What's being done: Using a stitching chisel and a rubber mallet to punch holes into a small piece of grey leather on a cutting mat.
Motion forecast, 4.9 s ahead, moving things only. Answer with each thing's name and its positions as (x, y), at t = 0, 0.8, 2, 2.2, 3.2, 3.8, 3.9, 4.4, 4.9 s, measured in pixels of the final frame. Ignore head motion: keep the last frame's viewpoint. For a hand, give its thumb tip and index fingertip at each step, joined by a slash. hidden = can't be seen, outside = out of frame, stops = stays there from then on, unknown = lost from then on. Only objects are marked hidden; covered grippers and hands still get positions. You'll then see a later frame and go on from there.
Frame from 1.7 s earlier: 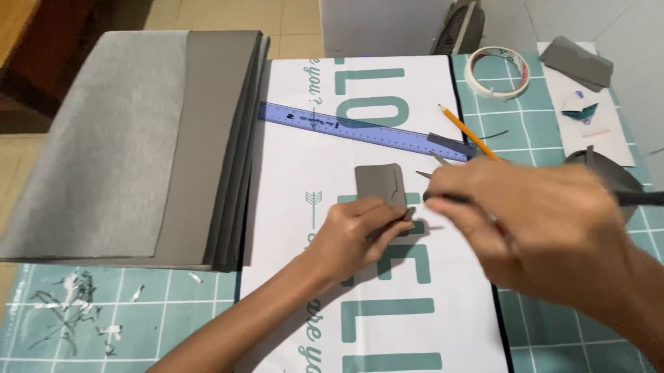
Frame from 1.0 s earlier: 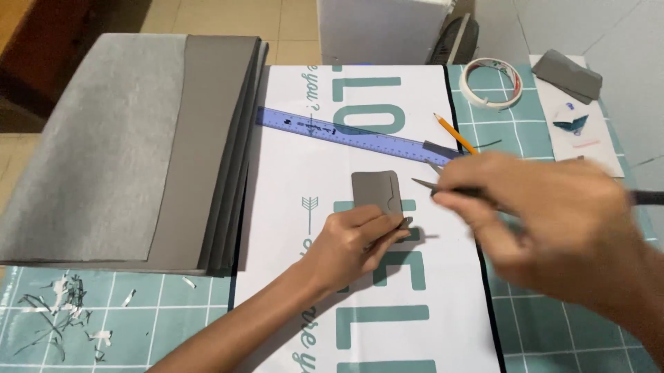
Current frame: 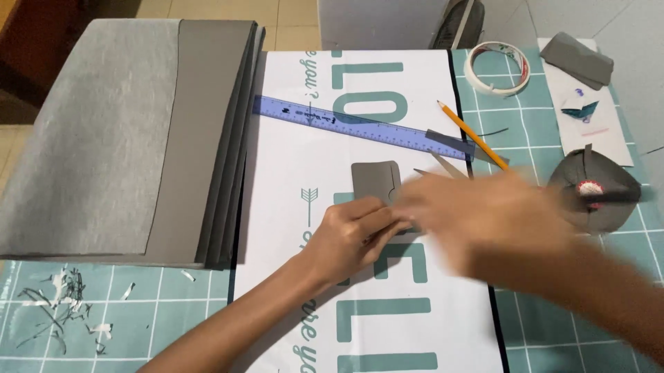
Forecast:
small grey leather piece: (376, 190) (376, 190) (376, 190) (376, 190) (376, 190) (380, 196) (380, 197) (407, 224) (392, 232)
metal stitching chisel: hidden (398, 219) (398, 215) (398, 215) (404, 210) (408, 202) (409, 198) (440, 191) (427, 203)
black rubber mallet: (514, 197) (495, 186) (512, 196) (505, 188) (494, 201) stops
left hand: (401, 223)/(390, 226) (401, 223)/(401, 215) (400, 224)/(404, 213) (400, 224)/(402, 214) (398, 223)/(389, 226) (393, 242)/(382, 204) (387, 244)/(381, 199) (407, 241)/(390, 172) (420, 242)/(408, 220)
right hand: (406, 208)/(414, 203) (449, 181)/(448, 199) (424, 195)/(434, 204) (444, 191)/(440, 184) (392, 215)/(401, 210) (397, 214)/(396, 210) (397, 217)/(398, 209) (436, 187)/(428, 174) (419, 204)/(421, 192)

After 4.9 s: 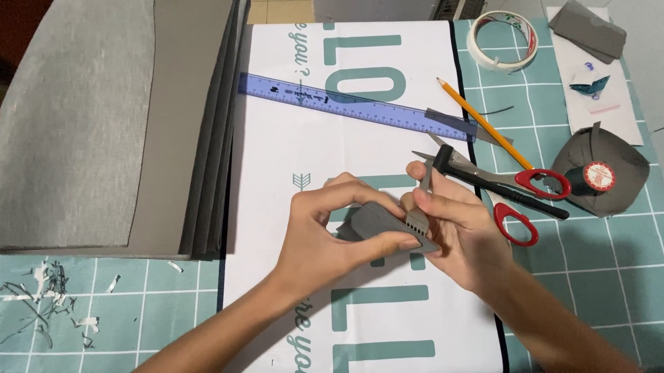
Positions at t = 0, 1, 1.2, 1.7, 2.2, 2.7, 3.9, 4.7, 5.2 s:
small grey leather piece: (386, 227) (400, 220) (400, 219) (402, 224) (403, 216) (395, 217) (398, 181) (387, 185) (384, 184)
metal stitching chisel: (424, 194) (457, 199) (458, 200) (460, 204) (468, 199) (460, 207) (429, 209) (390, 226) (384, 209)
left hand: (416, 240)/(403, 215) (407, 249)/(401, 239) (413, 250)/(400, 239) (409, 248)/(401, 242) (417, 248)/(403, 233) (421, 263)/(398, 234) (391, 216)/(376, 220) (368, 241)/(364, 229) (366, 243)/(365, 229)
right hand: (415, 194)/(418, 182) (435, 219)/(462, 191) (437, 222)/(465, 197) (434, 230)/(462, 204) (437, 218)/(464, 205) (427, 229)/(463, 206) (398, 222)/(422, 211) (376, 224)/(381, 230) (373, 220)/(384, 226)

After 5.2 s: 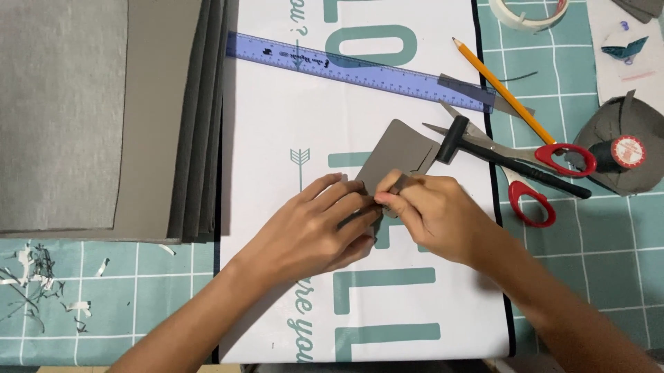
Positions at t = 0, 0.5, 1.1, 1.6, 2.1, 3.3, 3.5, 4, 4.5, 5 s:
small grey leather piece: (394, 162) (395, 161) (389, 165) (391, 161) (388, 190) (377, 203) (377, 204) (362, 206) stops
metal stitching chisel: (393, 190) (399, 184) (436, 158) (422, 183) (452, 154) (451, 161) (452, 171) (440, 177) (437, 178) (440, 182)
left hand: (374, 226)/(373, 212) (371, 223)/(381, 208) (363, 228)/(358, 214) (356, 217)/(357, 194) (358, 219)/(358, 196) (373, 241)/(375, 221) (376, 243)/(376, 214) (371, 234)/(369, 221) (368, 234)/(381, 204) (369, 233)/(380, 202)
right hand: (381, 201)/(393, 207) (390, 191)/(393, 200) (412, 172)/(407, 172) (396, 187)/(391, 171) (441, 145)/(426, 145) (436, 165)/(425, 172) (437, 170)/(428, 183) (423, 176)/(442, 182) (423, 184)/(440, 178) (423, 186)/(442, 183)

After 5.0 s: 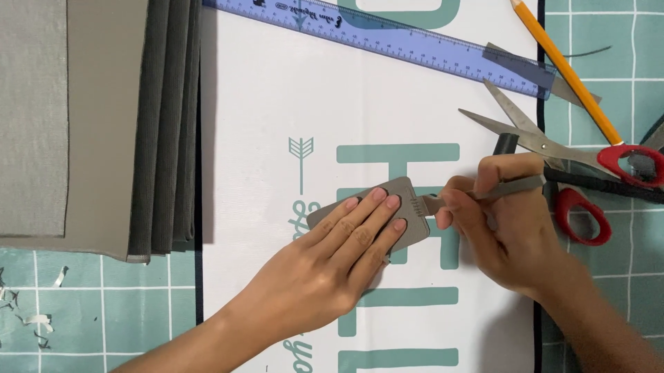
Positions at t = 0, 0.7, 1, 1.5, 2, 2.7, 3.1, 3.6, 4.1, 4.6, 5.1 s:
small grey leather piece: (373, 217) (373, 215) (373, 215) (365, 177) (378, 164) (394, 159) (394, 159) (394, 158) (394, 157) (413, 159) (413, 159)
metal stitching chisel: (478, 195) (475, 202) (470, 208) (444, 215) (425, 186) (430, 172) (431, 175) (427, 180) (424, 193) (433, 200) (451, 215)
left hand: (384, 253)/(400, 218) (383, 249)/(400, 217) (383, 248)/(401, 218) (361, 215)/(383, 199) (356, 219)/(380, 196) (351, 237)/(382, 215) (347, 229)/(383, 214) (354, 229)/(382, 214) (358, 230)/(384, 213) (453, 220)/(462, 192) (459, 230)/(457, 213)
right hand: (455, 197)/(481, 196) (452, 203)/(467, 207) (446, 211)/(458, 208) (405, 232)/(416, 209) (408, 217)/(411, 207) (405, 208)/(403, 194) (404, 208)/(408, 198) (404, 209)/(413, 205) (406, 209)/(415, 213) (422, 200)/(432, 208) (448, 230)/(438, 191)

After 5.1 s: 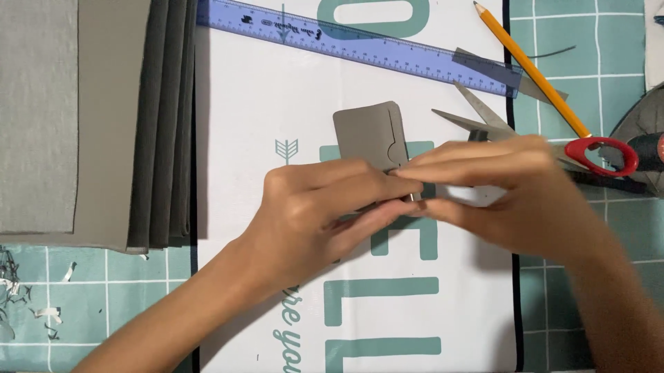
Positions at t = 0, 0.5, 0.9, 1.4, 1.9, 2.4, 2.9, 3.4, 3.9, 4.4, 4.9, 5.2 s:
metal stitching chisel: (407, 196) (398, 186) (400, 182) (400, 185) (405, 195) (402, 198) (401, 192) (396, 191) (402, 204) (397, 194) (400, 200) (408, 205)
black rubber mallet: (565, 176) (565, 176) (565, 176) (565, 176) (565, 176) (565, 176) (565, 176) (528, 167) (557, 152) (532, 183) (562, 169) (575, 170)
left hand: (412, 208)/(413, 194) (370, 204)/(373, 183) (363, 225)/(363, 203) (355, 217)/(365, 202) (412, 214)/(416, 186) (403, 206)/(404, 193) (403, 202)/(400, 188) (402, 206)/(398, 188) (408, 213)/(404, 200) (401, 209)/(397, 193) (403, 214)/(399, 198) (404, 217)/(401, 200)
right hand: (416, 216)/(403, 179) (388, 210)/(382, 191) (391, 203)/(386, 190) (393, 201)/(389, 189) (397, 209)/(399, 202) (441, 176)/(360, 160) (447, 180)/(371, 161) (537, 175)/(542, 142) (573, 168)/(589, 118) (482, 203)/(494, 189) (516, 166)/(561, 217) (579, 189)/(520, 192)

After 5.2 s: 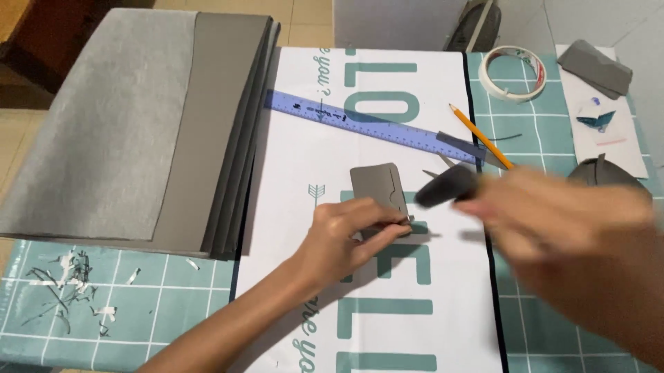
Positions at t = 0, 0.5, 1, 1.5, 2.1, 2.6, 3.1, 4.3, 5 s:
metal stitching chisel: (405, 221) (400, 214) (398, 215) (396, 218) (400, 209) (395, 210) (396, 213) (391, 223) hidden
black rubber mallet: (508, 199) (565, 179) (481, 212) (483, 213) (490, 181) (489, 178) (480, 193) (488, 196) (492, 182)
left hand: (402, 228)/(400, 217) (401, 225)/(399, 213) (401, 225)/(396, 216) (399, 225)/(396, 215) (400, 224)/(396, 212) (395, 221)/(390, 211) (397, 224)/(393, 217) (393, 224)/(395, 220) (389, 222)/(397, 215)
right hand: (499, 200)/(471, 207) (539, 201)/(559, 223) (457, 202)/(506, 225) (456, 206)/(503, 231) (480, 193)/(517, 221) (451, 204)/(495, 219) (434, 213)/(472, 233) (395, 201)/(406, 198) (404, 195)/(428, 211)

